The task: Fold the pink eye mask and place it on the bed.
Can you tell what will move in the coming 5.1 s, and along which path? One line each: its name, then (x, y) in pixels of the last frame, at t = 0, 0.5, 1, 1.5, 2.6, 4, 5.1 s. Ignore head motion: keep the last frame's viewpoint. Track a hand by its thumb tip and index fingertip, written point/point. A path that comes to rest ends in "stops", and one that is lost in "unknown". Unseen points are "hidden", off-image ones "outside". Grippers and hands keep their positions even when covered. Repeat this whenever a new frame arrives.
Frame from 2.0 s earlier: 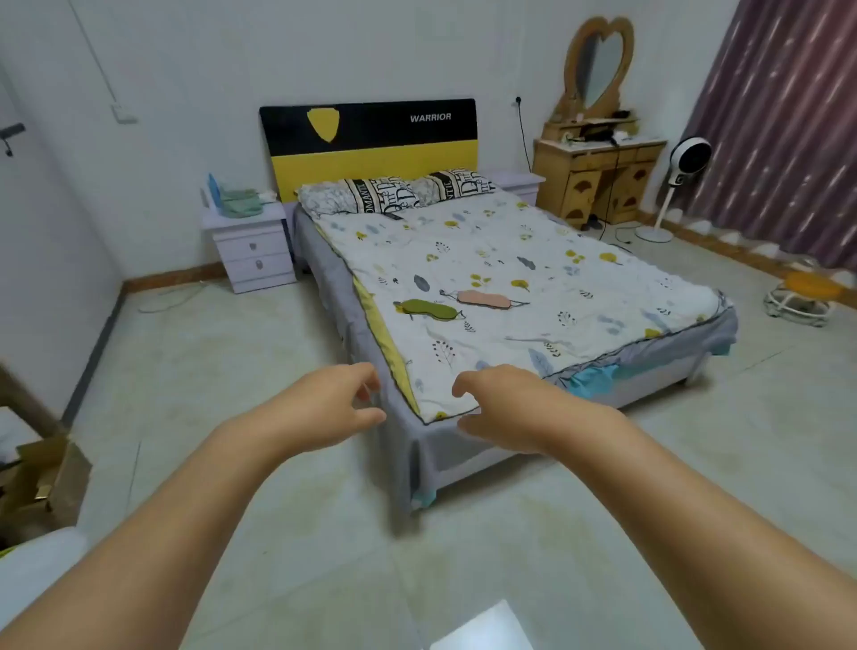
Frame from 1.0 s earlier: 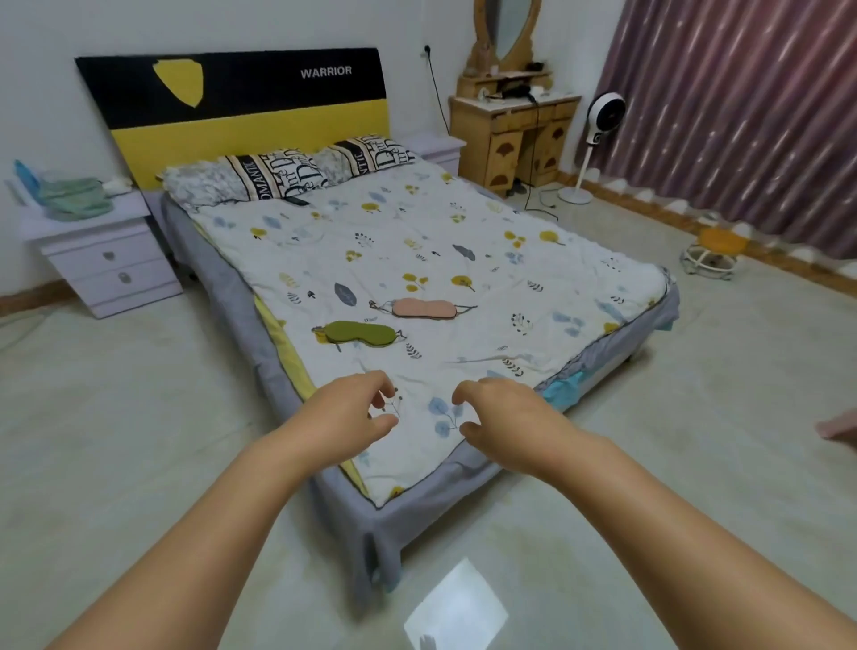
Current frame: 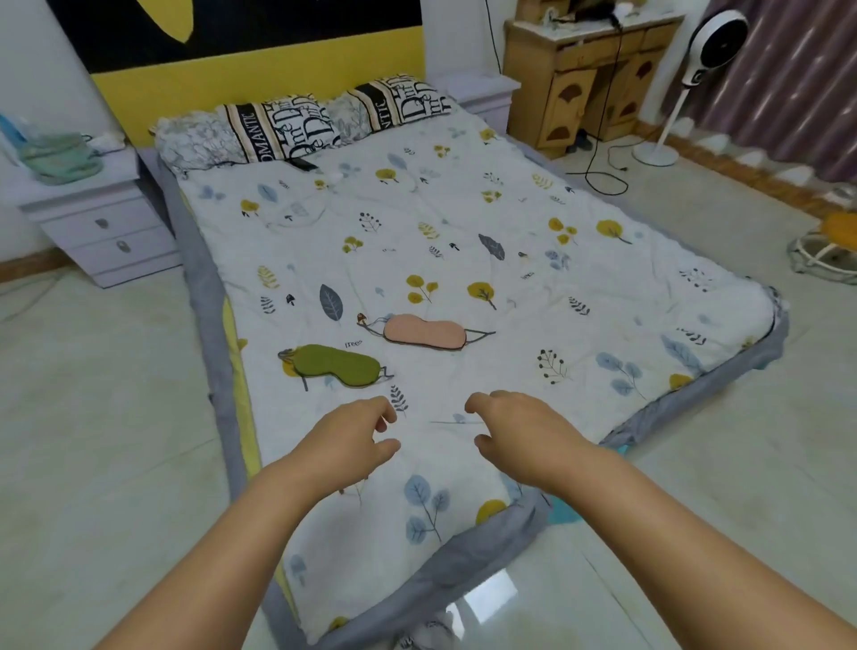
pink eye mask with grey back: (424, 332) (424, 332) (424, 332) (424, 332) (444, 332) (435, 345) (440, 347)
left hand: (399, 434)/(397, 412) (383, 364)/(380, 355) (413, 347)/(409, 344) (418, 339)/(414, 337) (422, 342)/(420, 336) (397, 338)/(403, 339) (421, 339)/(411, 338)
right hand: (482, 425)/(471, 406) (456, 349)/(450, 345) (469, 331)/(461, 331) (467, 339)/(464, 341) (474, 335)/(478, 328) (445, 346)/(445, 329) (450, 336)/(455, 326)

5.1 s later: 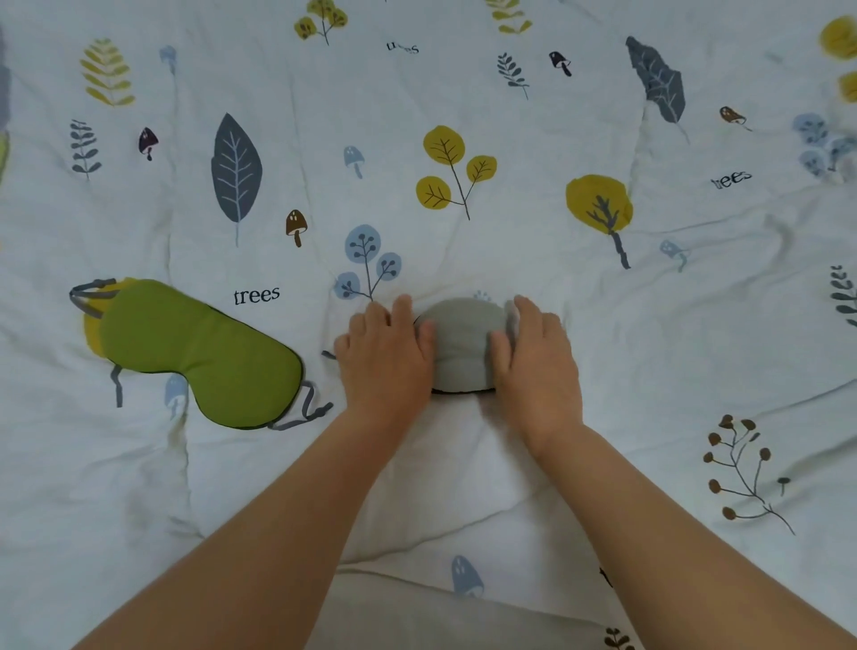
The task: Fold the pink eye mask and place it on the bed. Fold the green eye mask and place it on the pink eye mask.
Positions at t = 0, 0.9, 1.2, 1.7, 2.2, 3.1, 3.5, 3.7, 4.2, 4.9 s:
pink eye mask with grey back: (463, 346) (568, 329) (563, 326) (587, 327) stops
green eye mask with beige back: (201, 351) (201, 351) (201, 351) (201, 351) (215, 352) (360, 356) (332, 352) (334, 370) (362, 365) (380, 369)
left hand: (420, 319)/(400, 301) (528, 306)/(519, 304) (485, 314)/(474, 306) (286, 331)/(301, 324) (155, 341)/(139, 325) (313, 370)/(314, 369) (284, 330)/(323, 359) (295, 352)/(292, 346) (317, 344)/(303, 318) (347, 356)/(319, 353)
right hand: (496, 327)/(516, 294) (612, 313)/(619, 309) (582, 331)/(588, 314) (411, 409)/(406, 398) (252, 383)/(303, 367) (383, 332)/(396, 305) (295, 389)/(275, 348) (358, 350)/(348, 324) (386, 333)/(406, 309) (393, 331)/(415, 320)

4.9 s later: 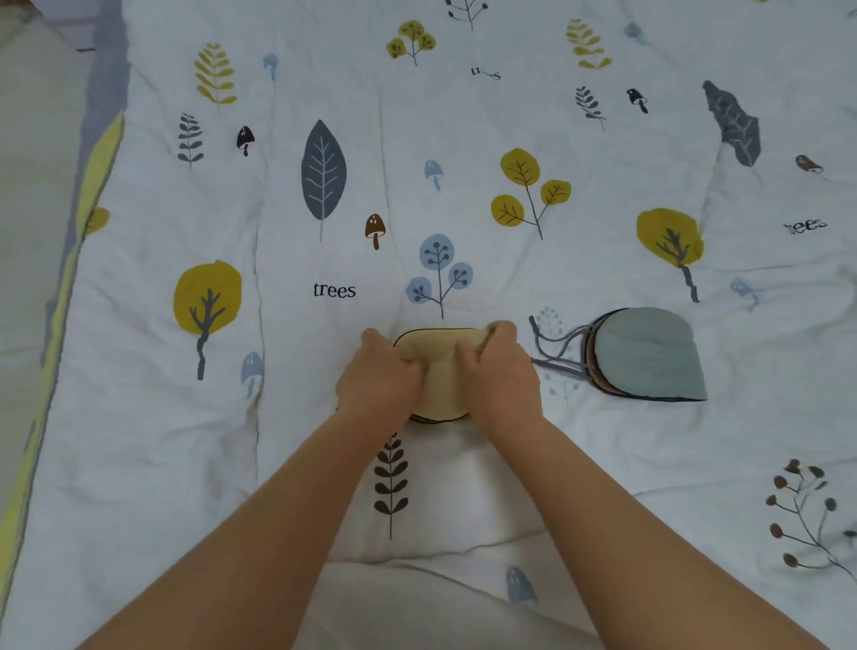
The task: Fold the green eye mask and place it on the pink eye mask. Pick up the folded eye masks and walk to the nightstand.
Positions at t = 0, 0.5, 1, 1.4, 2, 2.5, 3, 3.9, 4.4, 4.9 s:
green eye mask with beige back: (442, 373) (564, 342) (643, 357) (633, 360) (591, 368) (553, 411) hidden hidden hidden hidden
left hand: (415, 357)/(387, 351) (549, 322)/(520, 310) (622, 320)/(597, 315) (604, 328)/(583, 330) (571, 311)/(567, 298) (440, 345)/(468, 252) unknown
right hand: (463, 337)/(482, 329) (607, 301)/(613, 295) (686, 319)/(699, 317) (660, 320)/(660, 344) (635, 306)/(641, 319) (778, 230)/(720, 263) unknown

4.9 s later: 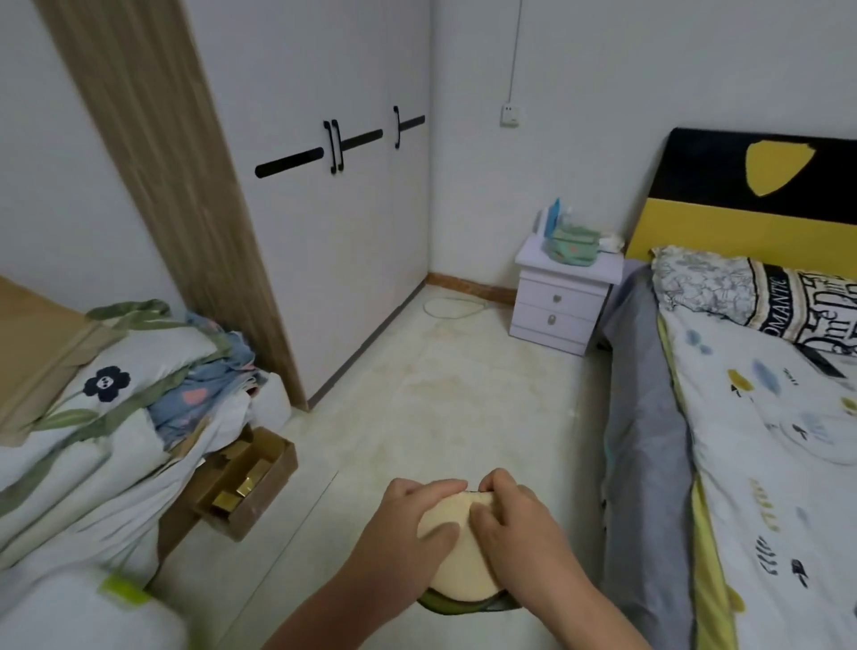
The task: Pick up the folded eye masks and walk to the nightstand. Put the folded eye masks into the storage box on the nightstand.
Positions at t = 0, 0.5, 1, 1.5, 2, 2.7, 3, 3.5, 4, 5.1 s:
green eye mask with beige back: (462, 548) (430, 361) (484, 291) (532, 250) (546, 209) (585, 190) (587, 189) (582, 199) (578, 222) (571, 254)
left hand: (453, 510)/(471, 469) (424, 345)/(439, 328) (480, 281)/(491, 266) (528, 237)/(536, 231) (544, 198)/(551, 194) (582, 182)/(586, 179) (584, 181)/(588, 180) (579, 193)/(583, 193) (576, 218)/(577, 219) (569, 249)/(569, 249)
right hand: (477, 497)/(473, 492) (441, 338)/(445, 326) (493, 278)/(494, 270) (542, 235)/(541, 233) (555, 196)/(555, 195) (592, 180)/(592, 179) (593, 180)/(594, 180) (588, 192)/(589, 193) (582, 217)/(584, 218) (575, 251)/(576, 252)

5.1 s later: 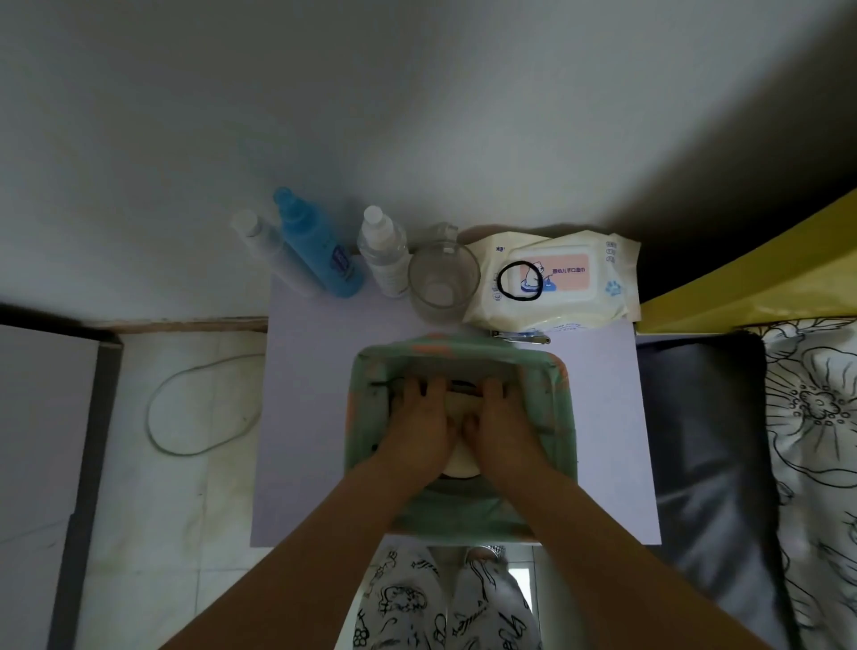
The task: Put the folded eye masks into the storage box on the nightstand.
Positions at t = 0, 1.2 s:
green eye mask with beige back: (461, 432) (466, 457)
left hand: (446, 414)/(445, 381) (427, 456)/(425, 439)
right hand: (472, 408)/(474, 386) (489, 474)/(484, 464)

